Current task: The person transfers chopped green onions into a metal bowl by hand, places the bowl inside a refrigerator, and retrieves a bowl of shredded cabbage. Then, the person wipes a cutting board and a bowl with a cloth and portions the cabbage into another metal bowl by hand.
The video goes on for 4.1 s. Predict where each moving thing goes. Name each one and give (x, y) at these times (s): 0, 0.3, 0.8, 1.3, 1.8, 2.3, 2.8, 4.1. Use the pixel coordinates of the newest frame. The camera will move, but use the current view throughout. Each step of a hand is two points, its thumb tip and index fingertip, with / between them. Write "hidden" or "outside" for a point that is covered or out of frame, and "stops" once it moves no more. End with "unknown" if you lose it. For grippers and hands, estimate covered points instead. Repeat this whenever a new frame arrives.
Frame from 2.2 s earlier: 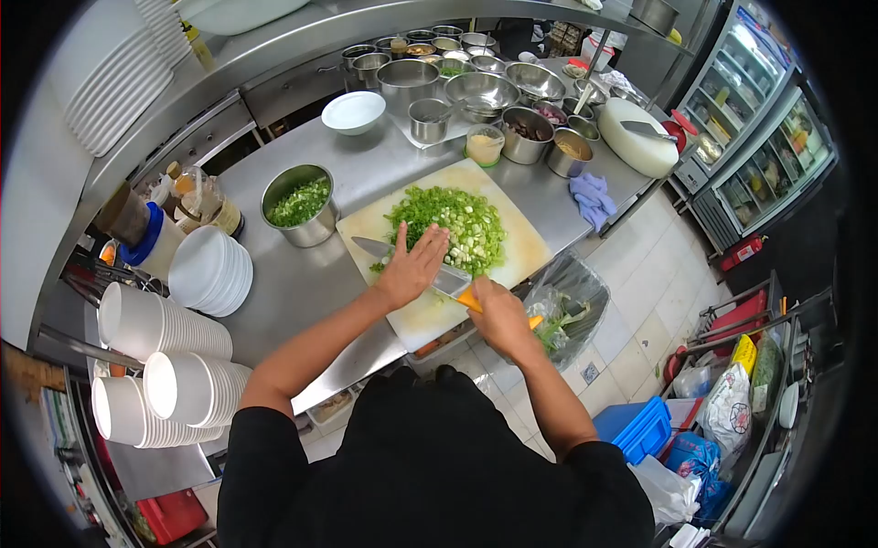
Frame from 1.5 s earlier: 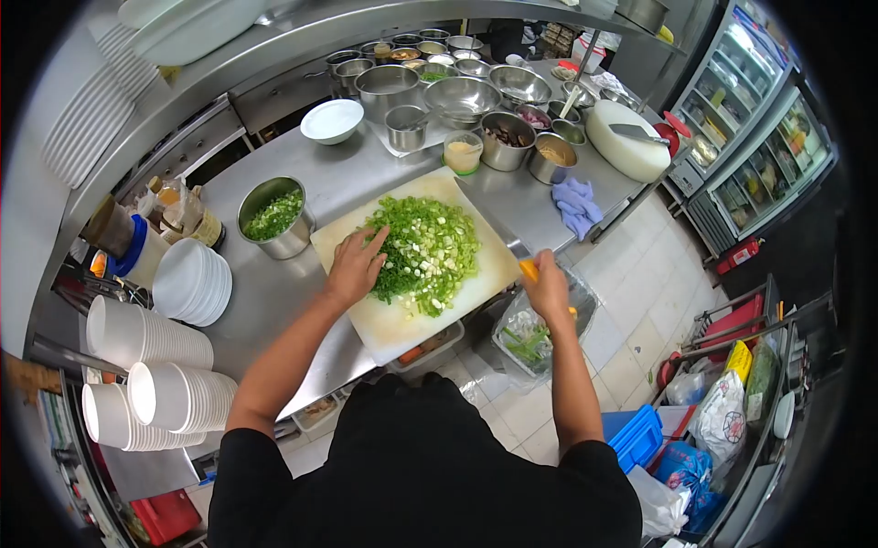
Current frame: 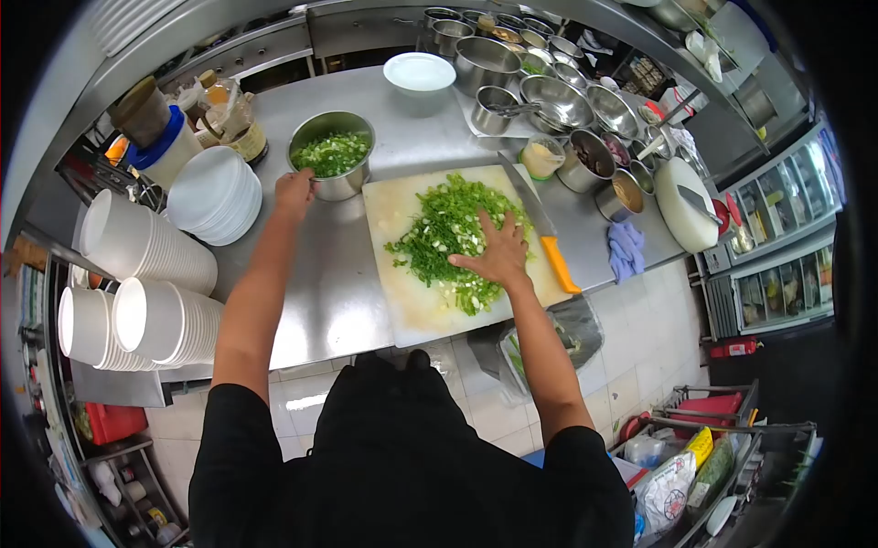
metal bowl of green onions: (332, 155) (317, 188) (362, 226) (421, 227) (370, 233) (302, 254) (315, 249) (438, 218)
left hand: (311, 169)/(308, 176) (285, 199)/(283, 202) (312, 224)/(307, 228) (377, 218)/(371, 221) (325, 241)/(320, 241) (263, 271)/(261, 271) (279, 269)/(279, 266) (394, 210)/(392, 211)
right hand: (456, 261)/(484, 210) (464, 261)/(480, 224) (489, 247)/(502, 218) (441, 207)/(449, 169) (405, 184)/(396, 174) (479, 195)/(486, 178) (415, 261)/(438, 202) (475, 197)/(495, 152)

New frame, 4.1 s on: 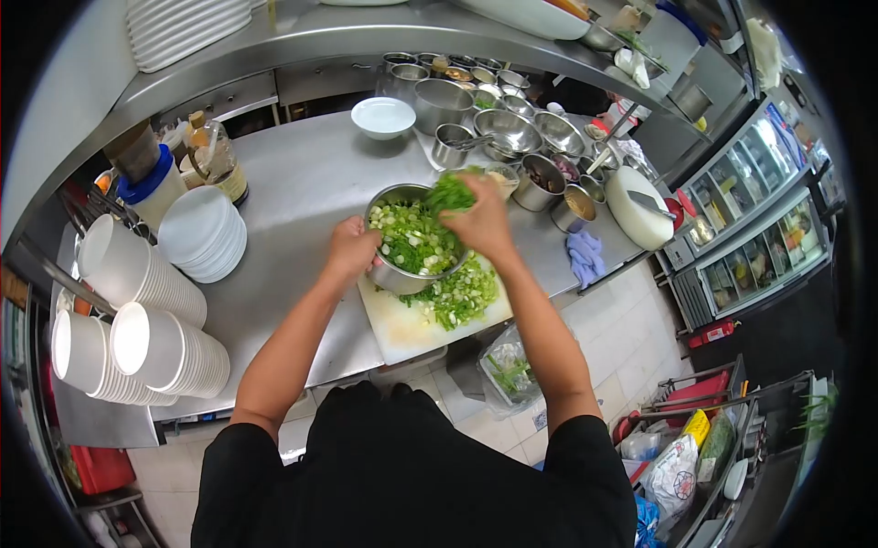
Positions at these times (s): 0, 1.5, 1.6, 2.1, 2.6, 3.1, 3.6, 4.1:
metal bowl of green onions: (414, 240) (284, 277) stops
left hand: (377, 234)/(375, 235) (247, 299)/(244, 305) (245, 305)/(243, 310) (250, 314)/(256, 331) (342, 309)/(344, 299) (344, 304)/(344, 299) (349, 266)/(348, 262) (338, 258)/(340, 250)
right hand: (446, 215)/(459, 176) (423, 244)/(426, 241) (425, 258)/(428, 257) (442, 249)/(445, 249) (450, 261)/(452, 258) (460, 260)/(454, 248) (469, 274)/(465, 273) (487, 264)/(484, 259)

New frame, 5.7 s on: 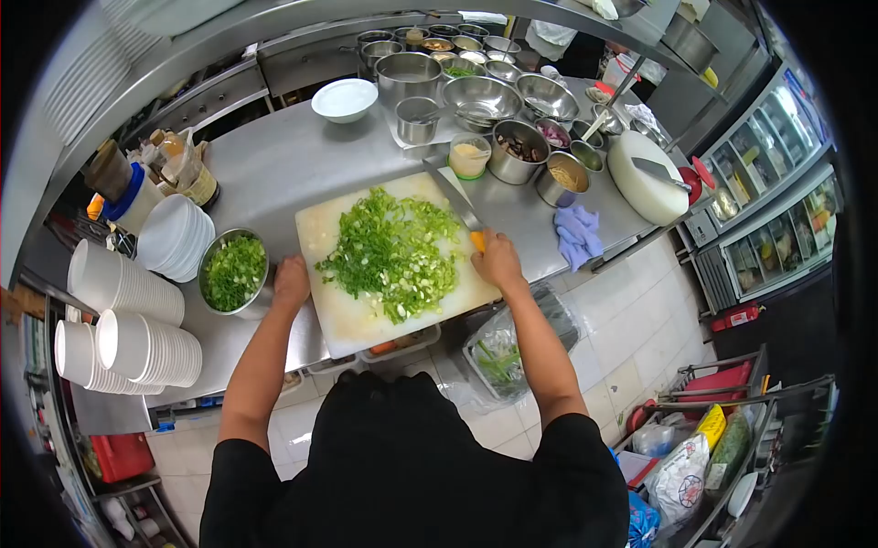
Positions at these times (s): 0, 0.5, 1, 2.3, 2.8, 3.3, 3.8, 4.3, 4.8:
chef's knife with orange handle: (469, 222) (449, 262) (437, 279) (409, 259) (419, 253) (442, 196) (417, 231) (430, 198) (423, 202)
left hand: (302, 269)/(301, 267) (307, 281)/(306, 275) (438, 286)/(444, 249) (405, 248)/(415, 248) (416, 261)/(412, 255) (385, 288)/(381, 264) (321, 286)/(300, 275) (346, 240)/(325, 223) (349, 232)/(347, 216)
right hand: (481, 253)/(487, 232) (469, 284)/(465, 269) (466, 310)/(458, 280) (429, 282)/(419, 281) (431, 283)/(425, 287) (458, 210)/(458, 202) (447, 237)/(438, 226) (454, 211)/(445, 200) (437, 301)/(468, 246)

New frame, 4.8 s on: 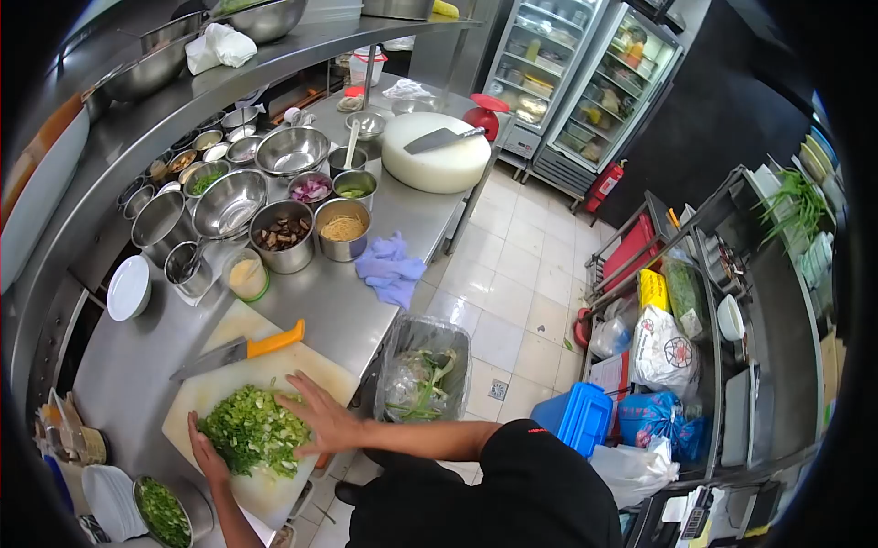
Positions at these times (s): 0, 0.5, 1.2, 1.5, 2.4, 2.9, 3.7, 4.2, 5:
pile of chopped green onions: (255, 430) (248, 428) (245, 417) (243, 416) (246, 410) (141, 505) (167, 514) (240, 433) (240, 433)
left hand: (200, 434)/(191, 414) (207, 437)/(199, 419) (247, 433)/(232, 421) (238, 433)/(229, 420) (221, 431)/(213, 425) (124, 520)/(121, 516) (142, 522)/(133, 511) (150, 505)/(139, 500) (137, 512)/(119, 501)
right hand: (298, 452)/(280, 393) (277, 460)/(255, 400) (249, 424)/(240, 407) (239, 427)/(232, 414) (227, 414)/(222, 409) (119, 500)/(119, 496) (152, 519)/(132, 508) (177, 517)/(142, 503) (129, 480)/(126, 473)

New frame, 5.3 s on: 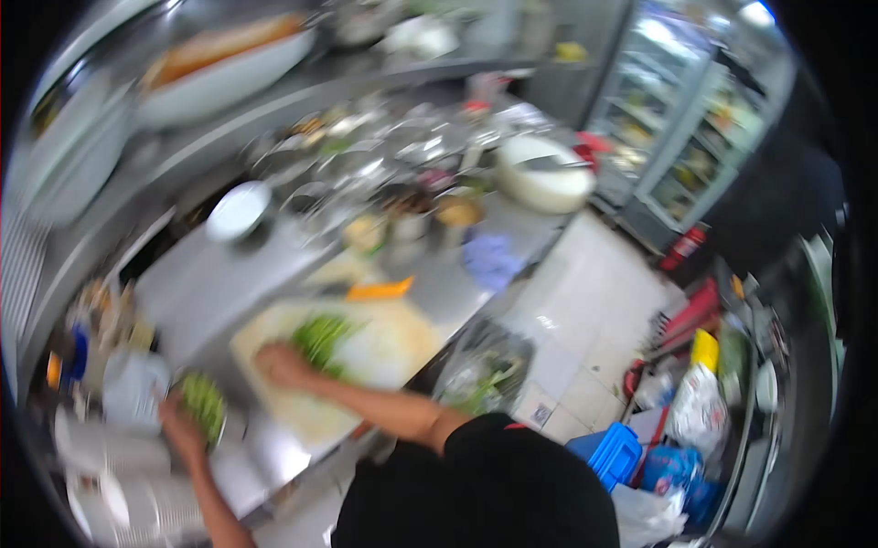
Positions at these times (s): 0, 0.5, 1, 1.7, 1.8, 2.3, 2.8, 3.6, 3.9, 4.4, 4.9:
pile of chopped green onions: (324, 344) (324, 344) (324, 344) (324, 344) (324, 344) (322, 363) (312, 358) (245, 345) (170, 382) (198, 413) (198, 413)
left hand: (182, 412)/(173, 393) (164, 400)/(153, 380) (174, 402)/(155, 386) (226, 379)/(219, 372) (255, 369)/(250, 360) (287, 342)/(276, 330) (291, 337)/(293, 327) (212, 353)/(218, 339) (141, 396)/(145, 385) (145, 399)/(164, 390) (160, 402)/(156, 391)
right hand: (265, 367)/(261, 365) (297, 347)/(309, 343) (338, 323)/(335, 320) (292, 321)/(287, 317) (291, 332)/(287, 331) (348, 402)/(332, 336) (296, 334)/(291, 327) (242, 319)/(229, 329) (156, 359)/(155, 374) (163, 380)/(174, 387) (196, 418)/(166, 404)

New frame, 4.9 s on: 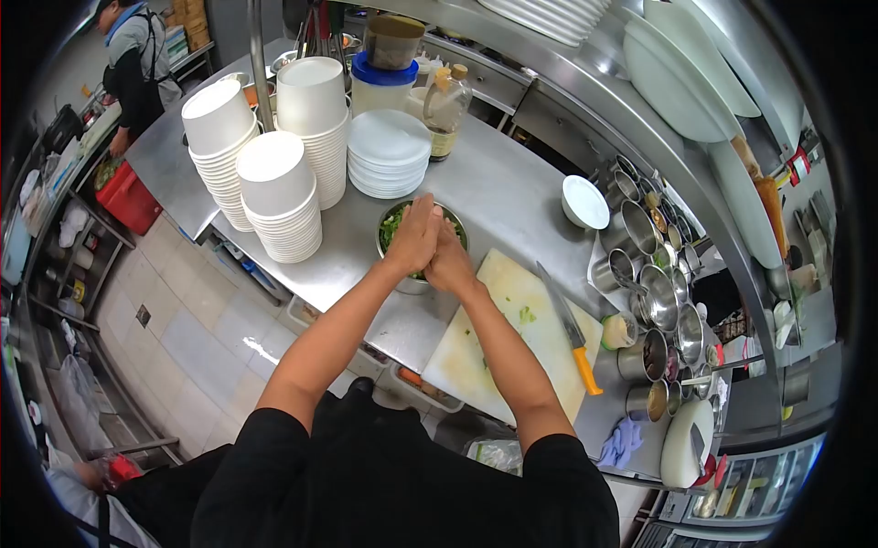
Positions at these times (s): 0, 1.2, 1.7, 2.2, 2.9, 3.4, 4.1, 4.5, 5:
left hand: (434, 208)/(428, 193) (413, 177)/(396, 158) (417, 209)/(395, 180) (383, 174)/(415, 175) (423, 206)/(409, 161) (427, 220)/(432, 193) (454, 234)/(451, 215) (431, 239)/(448, 222) (413, 241)/(430, 223)
right hand: (423, 248)/(423, 210) (433, 245)/(429, 236) (440, 225)/(440, 224) (423, 225)/(423, 220) (454, 236)/(451, 223) (449, 221)/(452, 227) (454, 205)/(444, 215) (480, 207)/(467, 212) (469, 222)/(467, 216)

